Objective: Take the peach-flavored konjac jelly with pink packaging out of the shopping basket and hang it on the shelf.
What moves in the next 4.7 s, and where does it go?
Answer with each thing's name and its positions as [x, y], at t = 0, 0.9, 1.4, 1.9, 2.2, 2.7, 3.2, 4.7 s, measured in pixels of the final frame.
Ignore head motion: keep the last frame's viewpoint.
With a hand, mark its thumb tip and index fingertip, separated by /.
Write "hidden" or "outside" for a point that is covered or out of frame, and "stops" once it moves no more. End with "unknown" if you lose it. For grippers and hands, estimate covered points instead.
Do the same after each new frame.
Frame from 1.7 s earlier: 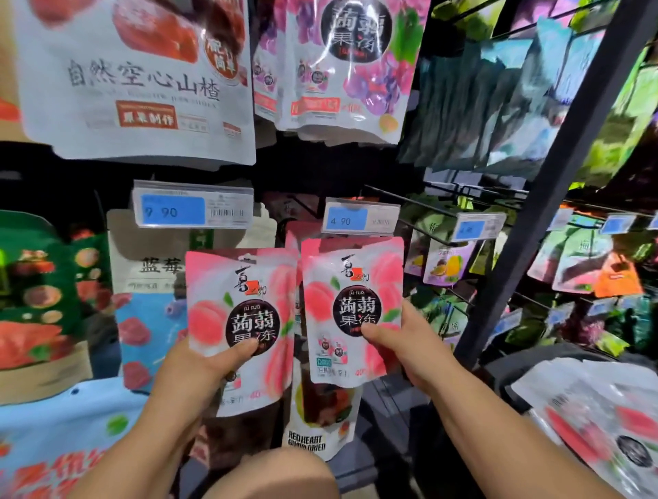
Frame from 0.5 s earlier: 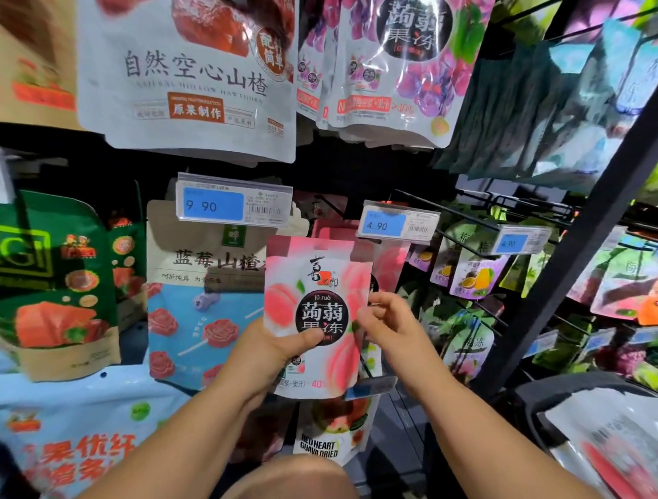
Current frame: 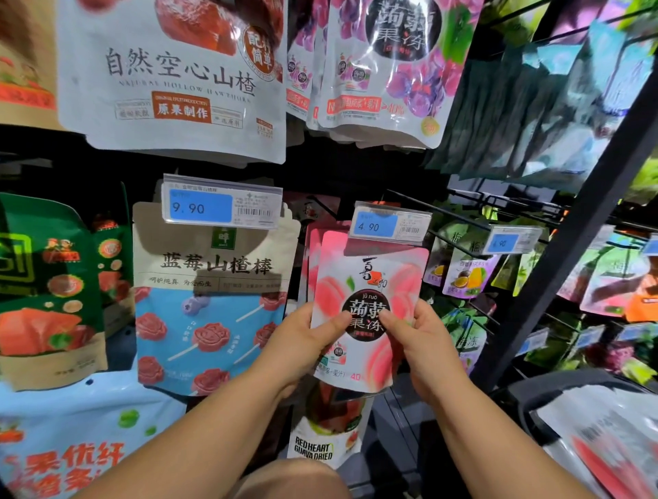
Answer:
pink peach konjac jelly pouch: [364, 311] [347, 296] [337, 298] stops
pink peach konjac jelly pouch: hidden hidden hidden outside outside outside outside [635, 442]
left hand: [348, 315]/[347, 313] [332, 317]/[314, 292] [429, 358]/[430, 337] outside/[647, 494] outside outside [641, 415]/[651, 438] outside/[643, 458]
right hand: [377, 313]/[380, 302] [374, 299]/[385, 305] [520, 372]/[530, 374] outside outside outside outside outside

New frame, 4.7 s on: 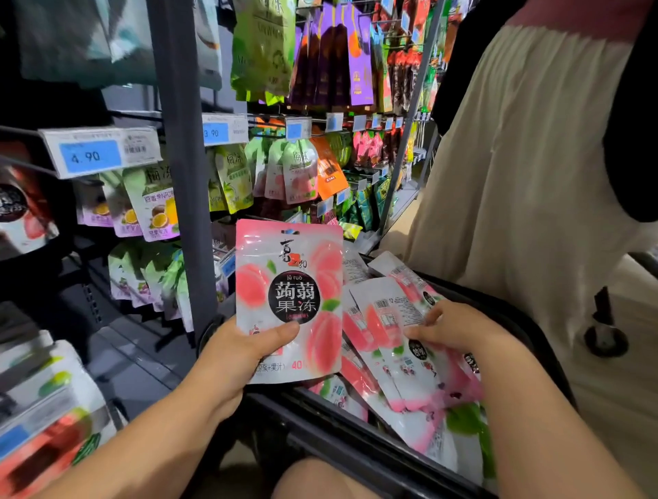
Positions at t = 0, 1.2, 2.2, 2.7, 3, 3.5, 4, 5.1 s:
pink peach konjac jelly pouch: [290, 300] [246, 265] [270, 275] [260, 272] [190, 263] outside outside outside
pink peach konjac jelly pouch: [399, 342] [363, 277] [396, 269] [359, 275] [321, 245] [94, 294] outside outside
left hand: [301, 334]/[296, 309] [260, 295]/[256, 277] [283, 309]/[270, 288] [274, 305]/[260, 287] [200, 301]/[188, 287] outside outside unknown
right hand: [401, 333]/[425, 328] [396, 280]/[386, 276] [422, 257]/[421, 253] [353, 312]/[372, 274] [316, 289]/[332, 261] [117, 336]/[140, 300] outside outside

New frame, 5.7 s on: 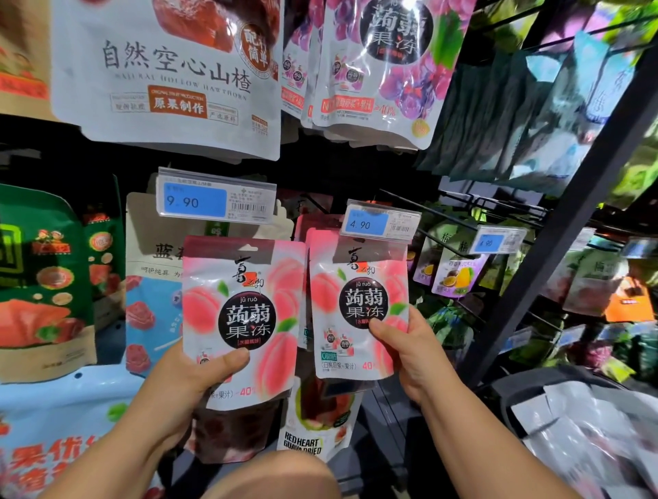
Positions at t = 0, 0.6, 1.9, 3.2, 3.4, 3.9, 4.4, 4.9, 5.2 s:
pink peach konjac jelly pouch: [244, 321] [269, 319] [353, 306] [332, 280] [330, 278] [336, 285] stops
pink peach konjac jelly pouch: [360, 305] [355, 295] [305, 254] hidden hidden hidden hidden hidden hidden
left hand: [254, 385]/[246, 333] [279, 361]/[269, 330] [340, 318]/[335, 310] [336, 305]/[312, 259] [330, 314]/[311, 262] [368, 334]/[371, 297] outside/[636, 490] outside outside
right hand: [365, 331]/[370, 305] [363, 310]/[387, 303] [366, 322]/[370, 305] [350, 304]/[373, 271] [347, 307]/[368, 275] [412, 322]/[424, 292] outside outside outside

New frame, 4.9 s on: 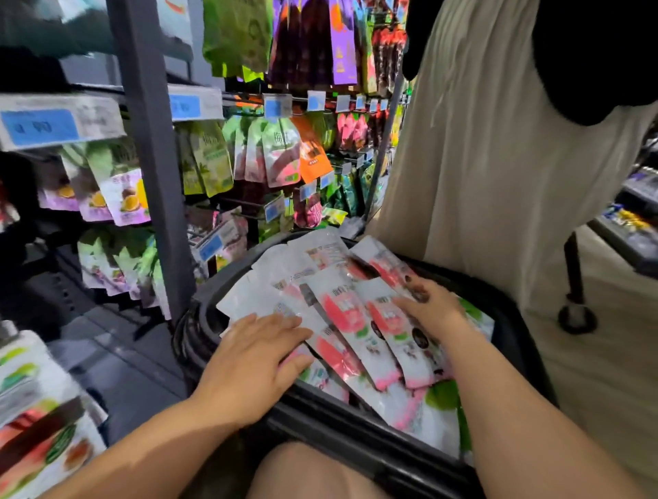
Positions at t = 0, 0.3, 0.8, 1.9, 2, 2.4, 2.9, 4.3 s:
pink peach konjac jelly pouch: [389, 268] [384, 269] [380, 261] [331, 294] [322, 290] [316, 305] [274, 298] [259, 286]
pink peach konjac jelly pouch: [405, 332] [405, 332] [405, 332] [405, 332] [405, 332] [405, 332] [408, 339] [378, 285]
left hand: [311, 354]/[313, 330] [312, 355]/[316, 328] [314, 359]/[317, 327] [297, 330]/[256, 242] [301, 342]/[275, 266] [302, 365]/[294, 323] [275, 350]/[280, 314] [258, 334]/[268, 301]
right hand: [391, 298]/[407, 283] [391, 303]/[399, 287] [395, 281]/[384, 275] [302, 204]/[308, 209] [291, 209]/[308, 221] [295, 222]/[302, 226] [393, 325]/[416, 309] [405, 287]/[407, 283]

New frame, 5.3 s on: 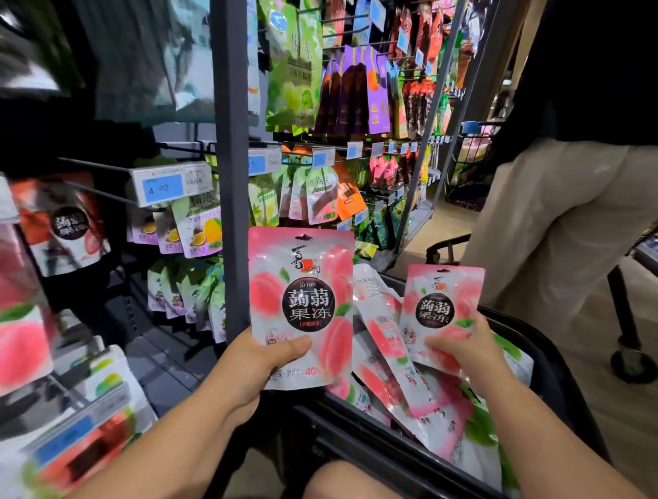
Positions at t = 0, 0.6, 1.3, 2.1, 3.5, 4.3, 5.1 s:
pink peach konjac jelly pouch: [302, 307] [134, 323] outside outside outside outside outside
pink peach konjac jelly pouch: [439, 314] [301, 284] [10, 338] outside outside hidden hidden
left hand: [315, 349]/[311, 325] [139, 381]/[152, 338] outside outside outside outside [292, 326]/[280, 305]
right hand: [423, 343]/[449, 310] [306, 340]/[324, 308] [33, 392]/[60, 339] outside/[2, 344] outside [9, 329]/[11, 308] [301, 303]/[298, 296]

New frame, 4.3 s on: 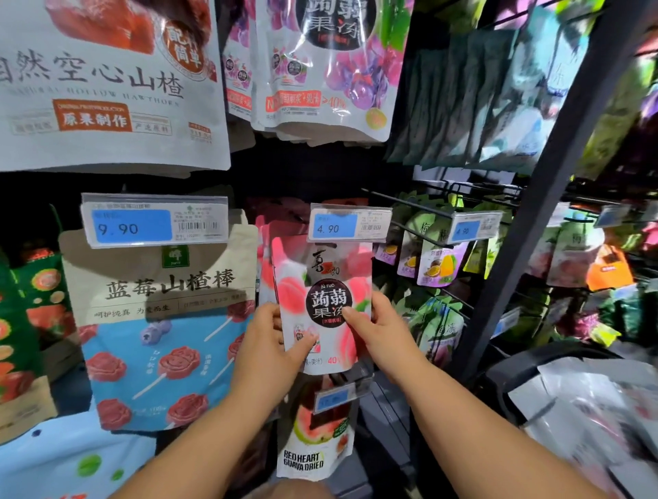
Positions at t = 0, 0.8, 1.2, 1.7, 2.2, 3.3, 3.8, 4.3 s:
pink peach konjac jelly pouch: hidden hidden outside outside outside outside [606, 409] [605, 412]
left hand: [316, 332]/[291, 313] [578, 417]/[558, 383] [620, 495]/[602, 488] outside/[599, 491] outside/[596, 490] outside/[646, 465] [625, 494]/[606, 456] outside/[607, 458]
right hand: [342, 310]/[345, 295] [591, 395]/[595, 386] outside outside outside outside outside outside

